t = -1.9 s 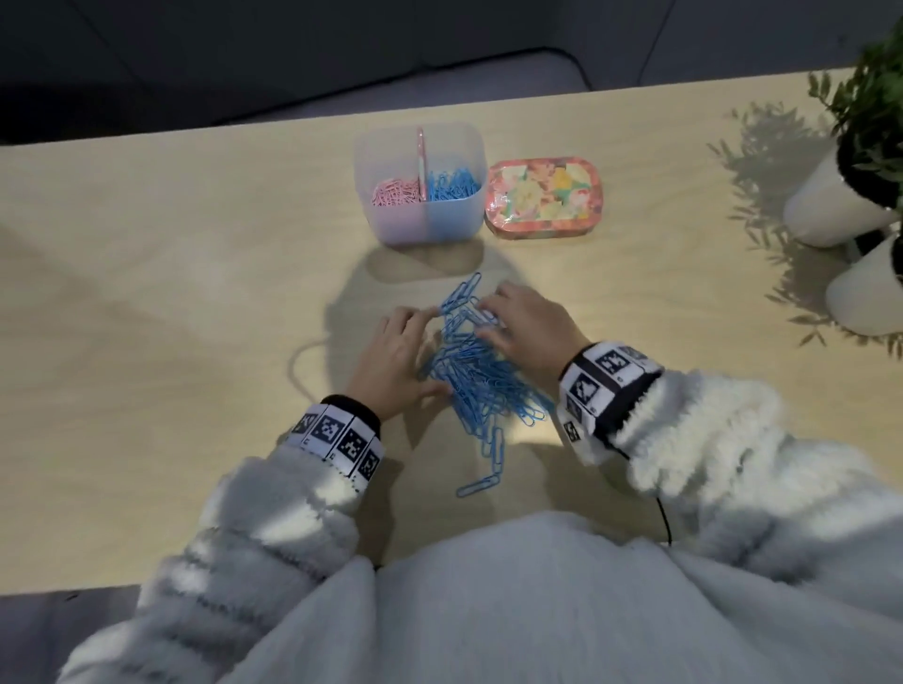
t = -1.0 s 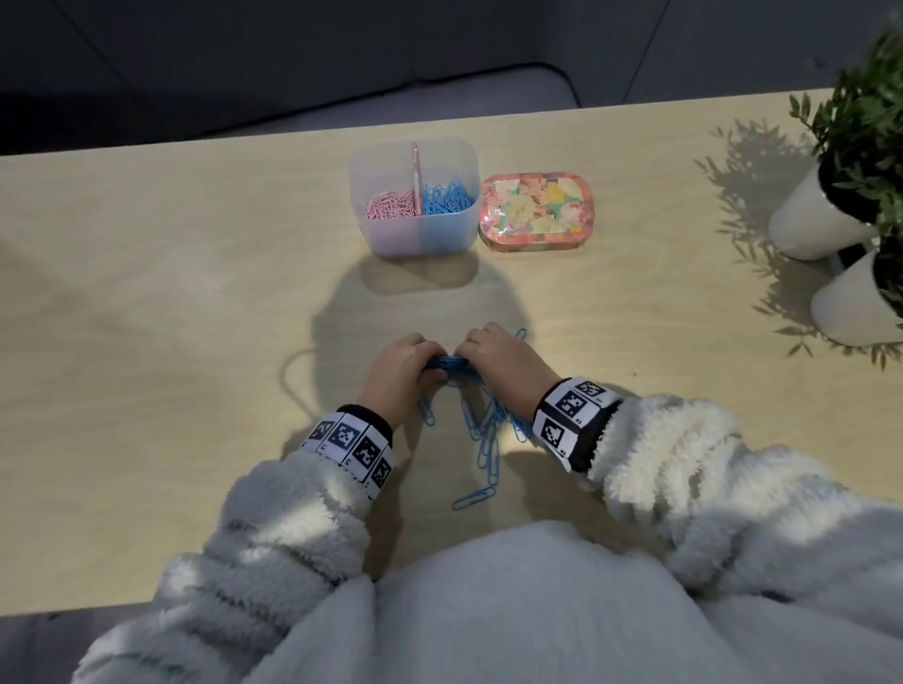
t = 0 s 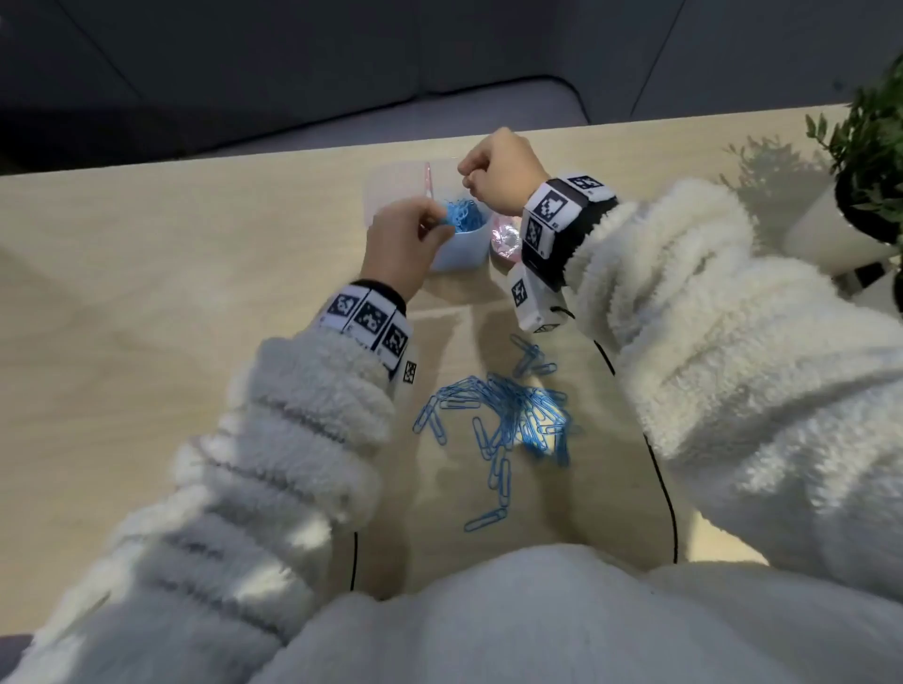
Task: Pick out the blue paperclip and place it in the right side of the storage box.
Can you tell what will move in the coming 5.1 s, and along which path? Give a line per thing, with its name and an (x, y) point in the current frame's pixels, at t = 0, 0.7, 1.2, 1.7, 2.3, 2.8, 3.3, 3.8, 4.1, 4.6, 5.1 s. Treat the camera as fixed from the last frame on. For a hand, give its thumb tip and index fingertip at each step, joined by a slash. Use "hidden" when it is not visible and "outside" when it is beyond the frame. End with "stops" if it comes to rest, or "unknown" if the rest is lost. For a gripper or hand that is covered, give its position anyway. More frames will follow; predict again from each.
bunch of blue paperclips: (516, 412) (516, 412) (504, 403) (497, 415) (482, 394) (505, 382) (511, 395) (511, 395) (511, 395) (509, 390) (488, 399)
left hand: (449, 230)/(447, 224) (484, 430)/(440, 352) (503, 468)/(488, 381) (499, 472)/(473, 362) (475, 416)/(476, 376) (457, 368)/(459, 357) (442, 336)/(446, 328) (458, 177)/(456, 187) (469, 199)/(464, 181) (452, 399)/(422, 344) (443, 440)/(427, 374)
right hand: (477, 173)/(462, 175) (561, 471)/(571, 374) (529, 385)/(531, 358) (495, 434)/(510, 371) (505, 391)/(495, 381) (513, 335)/(509, 327) (478, 187)/(479, 182) (562, 247)/(540, 246) (612, 368)/(603, 375) (555, 436)/(551, 394) (515, 422)/(541, 346)

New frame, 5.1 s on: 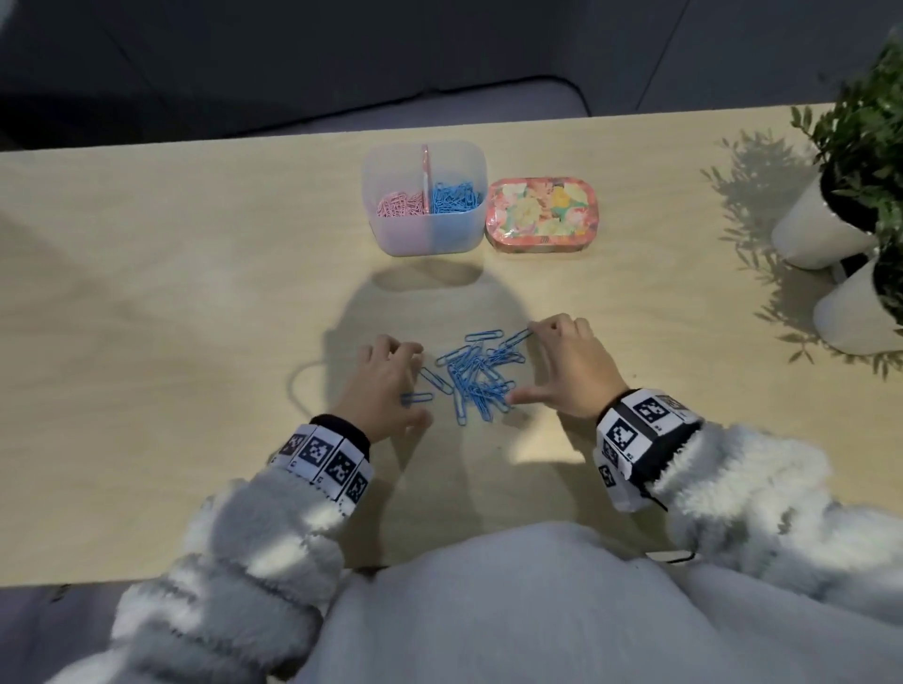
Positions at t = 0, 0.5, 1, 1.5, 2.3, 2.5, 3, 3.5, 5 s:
bunch of blue paperclips: (477, 375) (474, 369) (476, 356) (477, 361) (467, 380) (463, 388) (469, 390) (458, 386) (438, 378)
left hand: (432, 414)/(419, 351) (460, 386)/(459, 354) (451, 372)/(442, 363) (467, 378)/(477, 338) (462, 279)/(459, 281) (467, 190)/(468, 192) (459, 246)/(460, 242) (436, 397)/(441, 365) (416, 367)/(423, 360)
right hand: (502, 397)/(530, 326) (472, 390)/(472, 351) (495, 328)/(487, 317) (454, 169)/(450, 158) (481, 401)/(472, 369) (489, 397)/(476, 379) (502, 421)/(530, 382) (471, 405)/(471, 372) (483, 220)/(495, 213)

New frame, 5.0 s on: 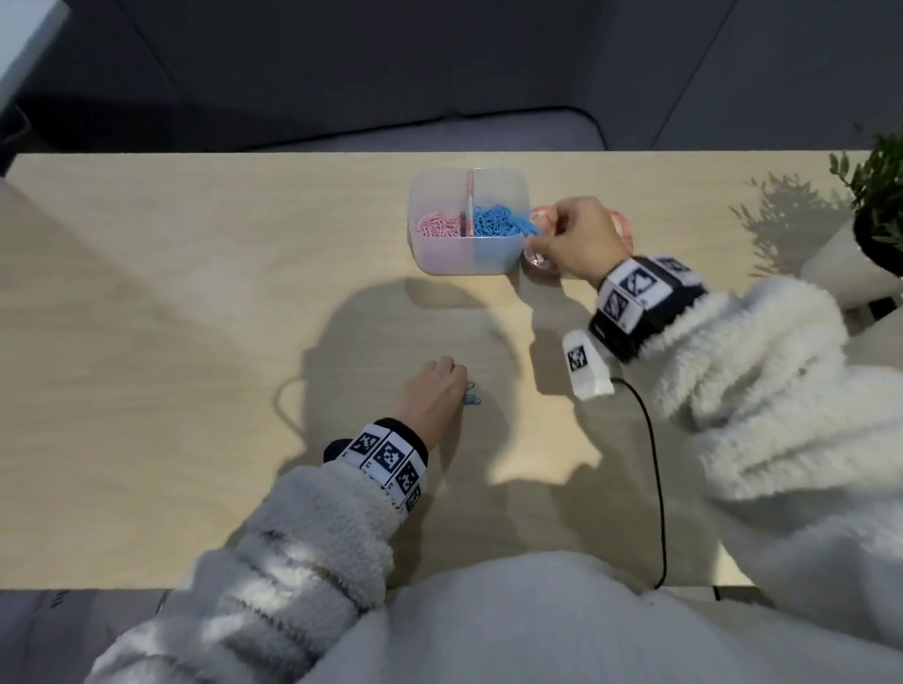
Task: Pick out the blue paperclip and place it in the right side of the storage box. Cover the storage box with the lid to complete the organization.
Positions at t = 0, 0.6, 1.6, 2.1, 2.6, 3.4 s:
translucent divided storage box: (470, 221) (470, 221) (467, 230) (489, 294) (495, 302) (494, 303)
pink floral lid: (576, 240) (576, 240) (584, 246) (561, 254) (499, 269) (496, 271)
bunch of blue paperclips: (471, 396) (482, 265) (498, 227) hidden hidden hidden
left hand: (451, 384)/(457, 378) (481, 277)/(484, 276) (416, 234)/(418, 222) (440, 286)/(433, 269) (442, 239)/(447, 233) (433, 239)/(448, 241)
right hand: (528, 245)/(543, 239) (598, 257)/(591, 269) (611, 259)/(637, 263) (624, 243)/(629, 214) (531, 253)/(563, 232) (544, 252)/(557, 229)

